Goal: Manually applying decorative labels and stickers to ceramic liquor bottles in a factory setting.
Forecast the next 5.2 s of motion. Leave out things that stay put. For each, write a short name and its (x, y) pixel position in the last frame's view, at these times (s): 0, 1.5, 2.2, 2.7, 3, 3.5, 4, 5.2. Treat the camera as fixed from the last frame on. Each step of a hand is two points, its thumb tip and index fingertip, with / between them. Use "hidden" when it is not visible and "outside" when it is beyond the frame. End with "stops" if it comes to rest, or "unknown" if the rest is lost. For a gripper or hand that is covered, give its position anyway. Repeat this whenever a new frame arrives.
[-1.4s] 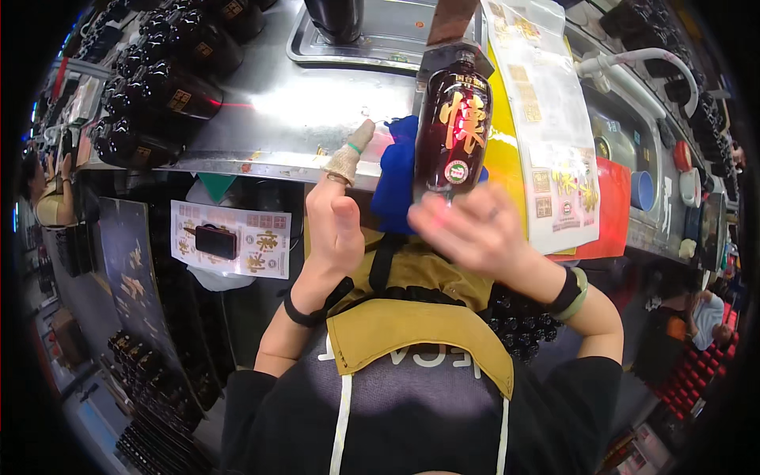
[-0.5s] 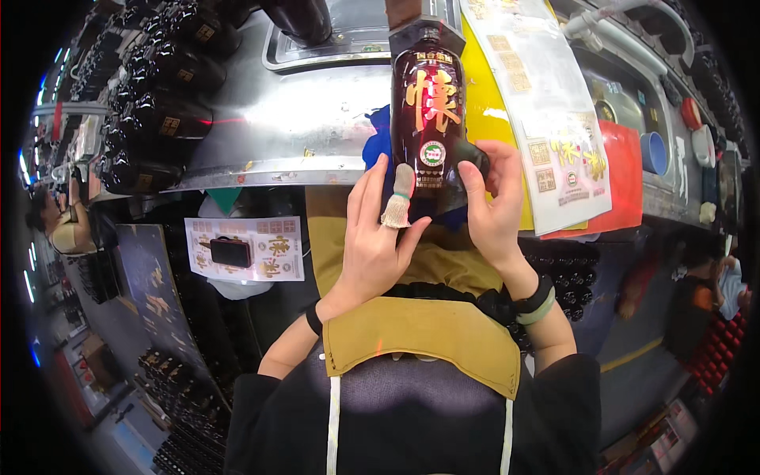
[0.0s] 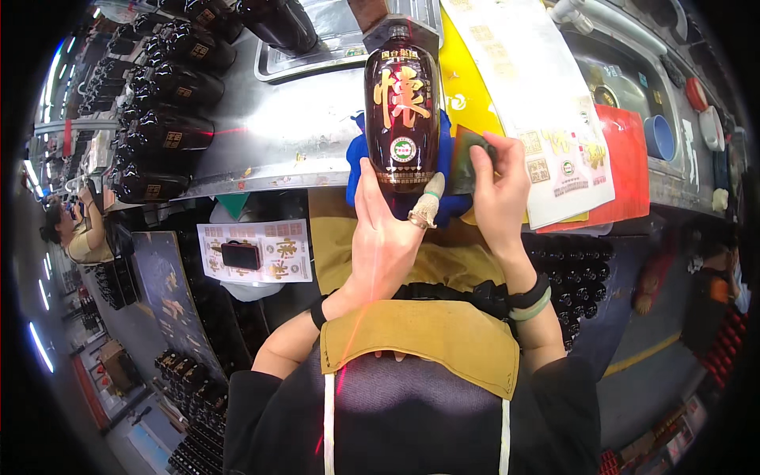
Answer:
dark ceramic liquor bottle: (401, 109) (408, 108) (403, 103) (403, 93) (407, 99) (409, 118) (407, 112) (406, 108)
dark green squeegee card: (471, 158) hidden (495, 41) (497, 68) (480, 70) (407, 92) (434, 25) (453, 27)
left hand: (419, 211)/(438, 181) (405, 184)/(378, 132) (427, 203)/(385, 110) (445, 199)/(425, 110) (439, 176)/(398, 80) (411, 185)/(395, 136) (415, 199)/(381, 119) (368, 76)/(393, 70)
right hand: (475, 149)/(483, 142) (417, 140)/(399, 131) (495, 42)/(505, 27) (503, 63)/(513, 48) (487, 65)/(497, 48) (425, 95)/(406, 76) (445, 18)/(436, 4) (455, 29)/outside

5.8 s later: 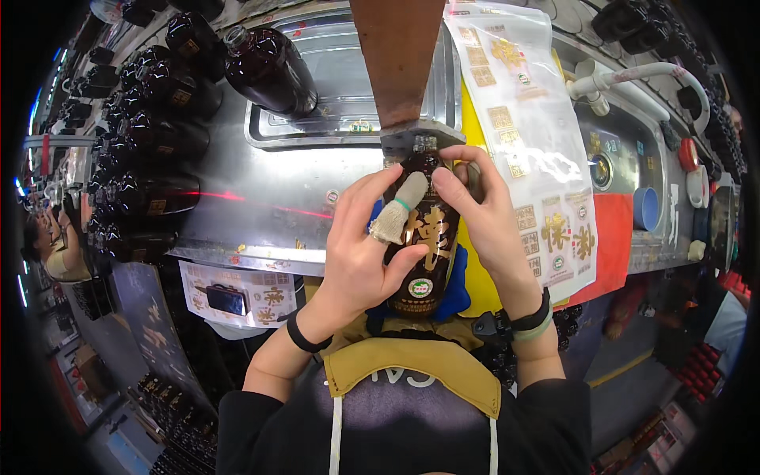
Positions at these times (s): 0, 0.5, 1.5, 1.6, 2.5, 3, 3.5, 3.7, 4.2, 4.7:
dark green squeegee card: (471, 180) (469, 181) (435, 174) (433, 140) (475, 184) (426, 197) (416, 247) (413, 262) (446, 275) (549, 233)
left hand: (431, 247)/(411, 191) (437, 261)/(412, 194) (401, 200)/(400, 164) (405, 186)/(405, 165) (414, 168)/(412, 149) (359, 156)/(388, 145) (309, 188)/(366, 171) (310, 213)/(373, 182) (355, 359)/(363, 221) (400, 289)/(402, 245)
right hand: (432, 176)/(438, 156) (438, 179)/(437, 157) (463, 165)/(444, 142) (477, 141)/(452, 122) (428, 192)/(441, 163) (460, 197)/(431, 168) (420, 269)/(405, 263) (446, 269)/(429, 278) (457, 290)/(446, 290) (530, 228)/(539, 198)

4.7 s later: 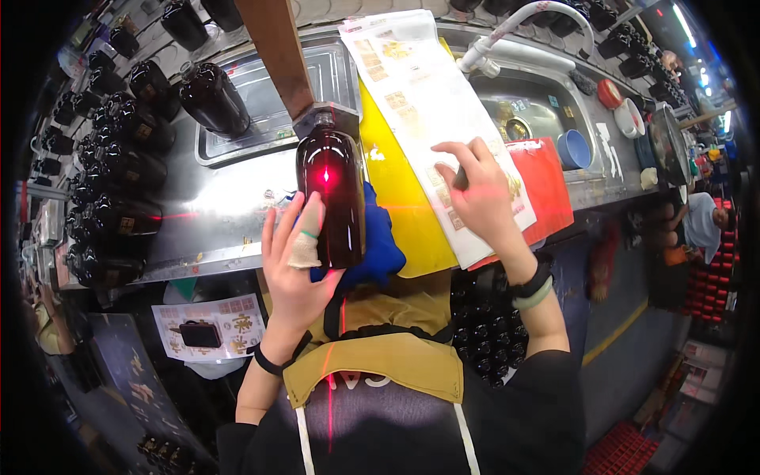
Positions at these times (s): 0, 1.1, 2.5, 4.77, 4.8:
dark green squeegee card: (461, 177) (457, 149) (391, 182) stops
small square gold decal: hidden (418, 133) (342, 183) stops
left hand: (337, 259)/(320, 202) (346, 254)/(310, 199) (325, 177)/(316, 151) (323, 171)/(329, 166) (325, 169)/(330, 166)
right hand: (441, 178)/(440, 149) (431, 139)/(439, 140) (350, 180)/(367, 175) (348, 192)/(368, 175) (349, 192)/(369, 176)

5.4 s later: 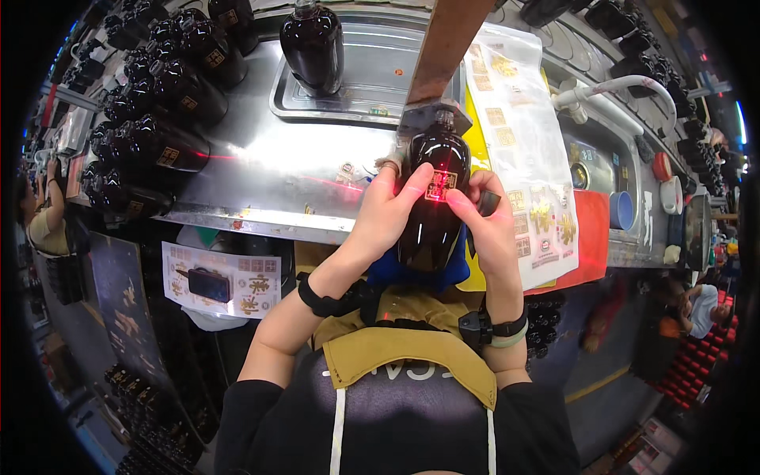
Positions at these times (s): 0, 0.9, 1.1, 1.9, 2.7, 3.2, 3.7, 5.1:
dark ceramic liquor bottle: (435, 196) (433, 197) (432, 198) (431, 196) (429, 192) (160, 212) (141, 192) (156, 195)
dark ceramic liquor bottle: (312, 49) (312, 49) (312, 49) (312, 49) (312, 49) (312, 49) (312, 49) (450, 193)
dark green squeegee card: (475, 192) (456, 170) hidden hidden (510, 150) (518, 201) (486, 206) hidden
small square gold decal: (441, 185) (439, 184) (439, 185) (438, 189) (418, 167) hidden hidden hidden
left hand: (425, 167)/(422, 168) (442, 202)/(407, 144) (441, 201)/(407, 147) (329, 169)/(364, 149) (439, 172)/(430, 164) (195, 192)/(151, 202) (181, 156)/(121, 199) (458, 178)/(423, 145)

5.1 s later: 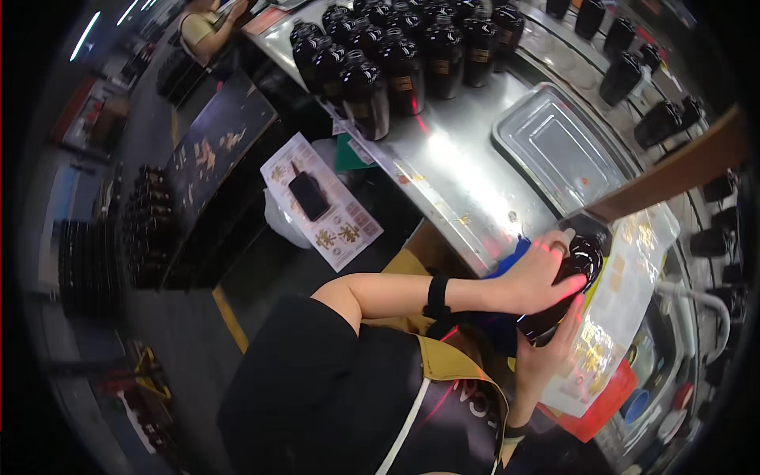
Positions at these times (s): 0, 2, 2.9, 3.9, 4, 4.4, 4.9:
dark ceramic liquor bottle: (564, 285) (559, 271) (560, 277) (565, 273) (563, 273) (586, 271) (565, 277)
dark green squeegee card: hidden hidden hidden (608, 269) (612, 276) (617, 327) (605, 268)
large gold calligraphy decal: hidden (629, 325) (625, 320) (560, 275) (563, 276) (568, 307) (559, 278)
left hand: (574, 279)/(567, 240) (545, 288)/(549, 231) (562, 268)/(569, 232) (528, 317)/(547, 245) (526, 315)/(540, 241) (533, 317)/(563, 262) (521, 307)/(532, 240)
right hand: (519, 324)/(576, 295) (641, 316)/(640, 318) (642, 327)/(649, 324) (593, 253)/(592, 247) (597, 257)/(598, 253) (600, 299)/(602, 295) (591, 253)/(592, 247)

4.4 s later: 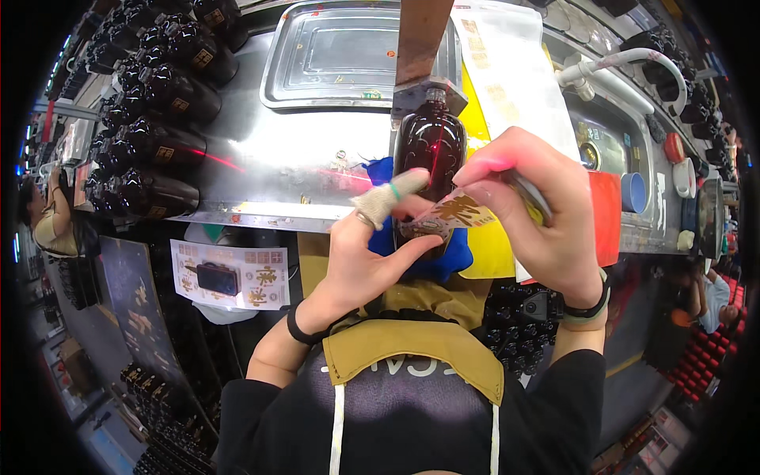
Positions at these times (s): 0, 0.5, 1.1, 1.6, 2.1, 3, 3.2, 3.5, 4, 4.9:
dark green squeegee card: (530, 196) (475, 124) (485, 139) (498, 151) (487, 173) (495, 124) (479, 147) (452, 182) (513, 143) (482, 209)
large gold calligraphy decal: (451, 213) (433, 175) (433, 178) (430, 178) (432, 181) (432, 180) (432, 186) (434, 168) (432, 184) (432, 168)
left hand: (434, 240)/(410, 166) (423, 230)/(375, 163) (436, 230)/(397, 155) (423, 190)/(398, 136) (421, 185)/(396, 139) (442, 210)/(402, 137) (439, 217)/(403, 147) (428, 213)/(393, 133) (425, 137)/(415, 111) (420, 212)/(396, 147)
right hand: (479, 180)/(475, 176) (444, 123)/(441, 117) (436, 137)/(445, 115) (467, 134)/(458, 113) (442, 168)/(459, 124) (499, 144)/(494, 106) (448, 183)/(421, 154) (456, 222)/(439, 214) (473, 135)/(481, 106) (442, 218)/(462, 163)

